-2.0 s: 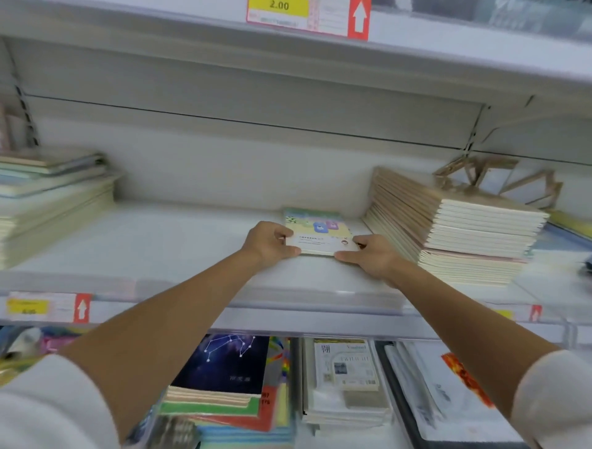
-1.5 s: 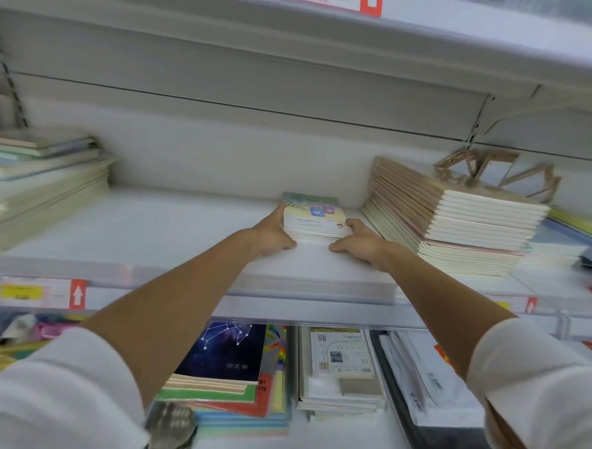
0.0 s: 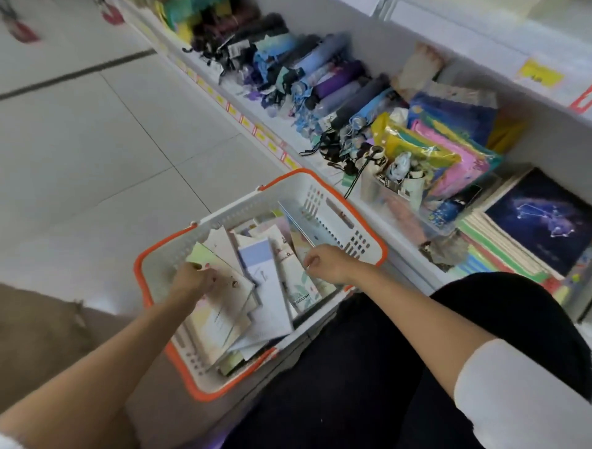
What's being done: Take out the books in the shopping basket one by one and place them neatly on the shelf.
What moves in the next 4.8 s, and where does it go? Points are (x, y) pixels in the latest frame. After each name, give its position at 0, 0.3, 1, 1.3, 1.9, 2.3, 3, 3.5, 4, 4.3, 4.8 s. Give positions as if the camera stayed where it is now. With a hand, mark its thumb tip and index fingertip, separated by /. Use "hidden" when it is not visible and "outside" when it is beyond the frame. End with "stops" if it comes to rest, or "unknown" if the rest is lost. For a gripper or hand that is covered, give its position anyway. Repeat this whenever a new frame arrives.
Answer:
green notebook with pink bears: (220, 282) (230, 273) (266, 262) (274, 259) (279, 238) (328, 191) outside outside outside outside outside
peach illustrated notebook: (217, 326) (217, 326) (217, 326) (228, 278) (242, 254) hidden hidden hidden hidden hidden hidden
left hand: (212, 275)/(206, 277) (247, 291)/(218, 269) (261, 282)/(236, 259) (251, 286)/(209, 264) (248, 252)/(252, 240) (309, 206)/(312, 185) outside outside outside outside outside
right hand: (308, 269)/(304, 269) (294, 273)/(293, 271) (290, 271)/(291, 259) (302, 270)/(302, 258) (309, 256)/(301, 233) (371, 224)/(359, 205) outside outside outside outside outside

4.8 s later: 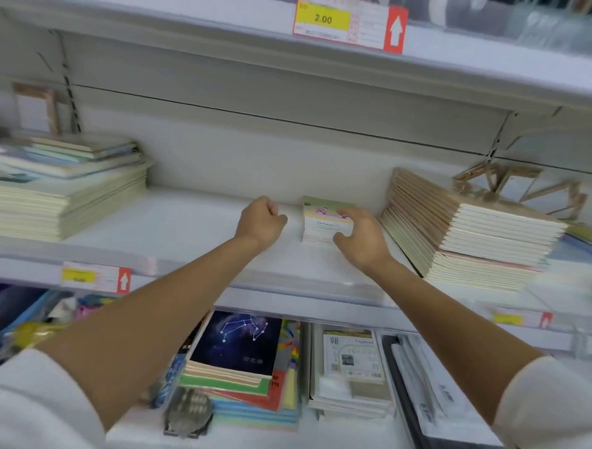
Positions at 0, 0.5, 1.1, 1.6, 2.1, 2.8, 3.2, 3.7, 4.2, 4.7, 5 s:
green notebook with pink bears: (327, 217) (342, 221) (342, 221) (342, 221) (342, 221) (342, 221) (342, 221) hidden hidden hidden hidden
pale pink notebook with small drawing: hidden hidden hidden outside outside outside (268, 238) (346, 231) (338, 222) (334, 216) (333, 215)
white notebook with blue band: hidden hidden hidden outside hidden outside (271, 297) (348, 259) hidden hidden hidden
left hand: (278, 218)/(277, 218) outside outside outside outside outside (229, 270)/(226, 244) (315, 244)/(311, 234) (314, 241)/(305, 224) (304, 230)/(305, 216) (304, 231)/(301, 216)
right hand: (338, 237)/(337, 214) (31, 402)/(27, 395) outside outside outside (89, 371)/(76, 343) (317, 268)/(309, 241) (377, 248)/(375, 243) (354, 247)/(363, 234) (357, 242)/(357, 226) (349, 234)/(358, 215)

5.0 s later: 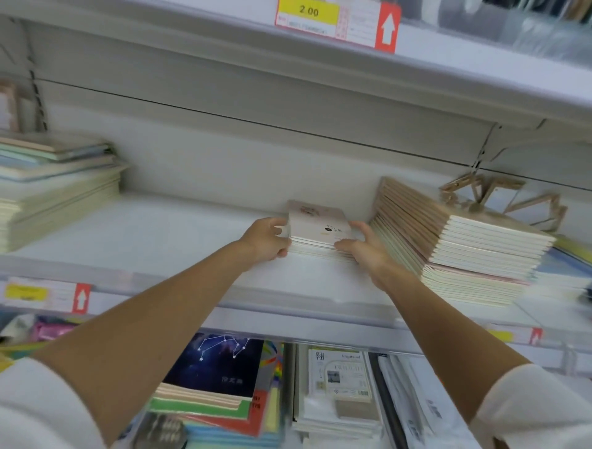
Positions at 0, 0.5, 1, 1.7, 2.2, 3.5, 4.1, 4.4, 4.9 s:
blue notebook with three rabbits: hidden hidden hidden hidden hidden outside (306, 231) (325, 231) (326, 228)
left hand: (288, 242)/(286, 225) (101, 283)/(82, 293) outside unknown
right hand: (336, 245)/(345, 225) (163, 289)/(163, 284) outside outside outside outside/(7, 380) (334, 257)/(335, 239) (349, 240)/(352, 237) (339, 256)/(348, 240)

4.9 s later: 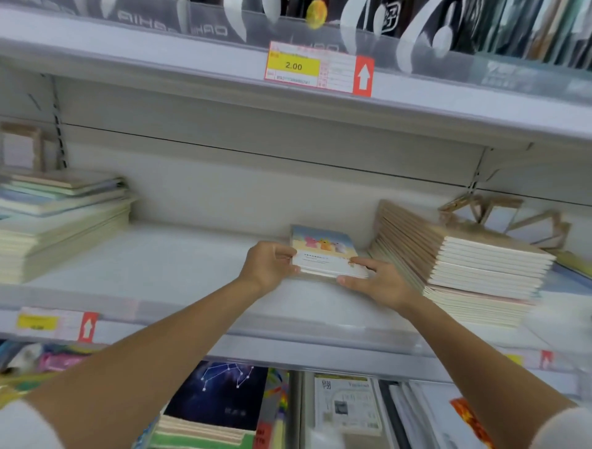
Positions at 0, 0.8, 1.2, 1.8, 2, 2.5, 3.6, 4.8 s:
cream notebook with lamp drawing: hidden hidden hidden hidden hidden hidden (14, 369) (325, 250)
white notebook with leaf pattern: outside outside outside outside outside outside (78, 419) (326, 266)
left hand: (298, 272)/(293, 256) (233, 262)/(228, 264) outside unknown
right hand: (339, 280)/(348, 263) (271, 272)/(276, 255) outside outside outside outside (69, 442)/(67, 370) (355, 275)/(357, 260)

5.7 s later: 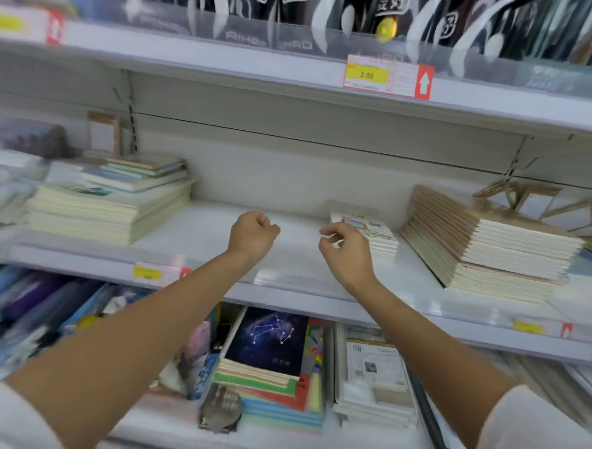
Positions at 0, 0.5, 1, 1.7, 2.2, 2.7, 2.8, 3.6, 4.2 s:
white notebook with purple frame: outside outside outside outside outside outside outside outside (134, 384)
light blue notebook: outside outside outside outside outside outside outside outside (130, 304)
left hand: (273, 232)/(267, 234) outside outside outside outside outside outside outside (82, 317)/(90, 306)
right hand: (323, 243)/(319, 235) (57, 421)/(53, 421) outside outside outside outside outside outside (158, 317)/(159, 298)

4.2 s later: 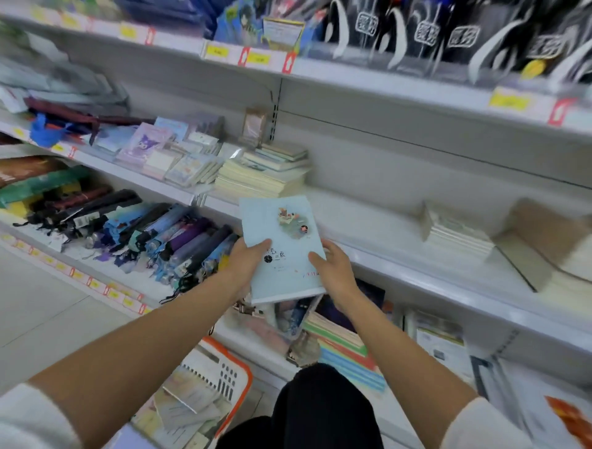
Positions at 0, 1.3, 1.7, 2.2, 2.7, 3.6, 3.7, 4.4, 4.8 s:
white notebook with purple frame: (285, 297) (459, 245) hidden hidden hidden hidden hidden hidden hidden
light blue notebook: (282, 247) (466, 230) (462, 221) stops
blue notebook with three rabbits: (177, 385) (177, 385) (177, 385) (177, 385) (177, 385) (177, 385) (177, 385) (185, 389) (173, 374)
left hand: (271, 244)/(273, 239) (445, 243)/(439, 223) (435, 230)/(432, 217) (398, 215)/(399, 213) (221, 259)/(217, 262) (107, 402)/(101, 405) (123, 397)/(119, 400) (167, 382)/(163, 390) (146, 374)/(155, 368)
right hand: (312, 256)/(312, 244) (472, 257)/(486, 244) (470, 242)/(486, 240) (448, 223)/(453, 213) (262, 264)/(265, 261) (187, 384)/(187, 373) (197, 383)/(195, 373) (219, 373)/(213, 365) (208, 365)/(208, 356)

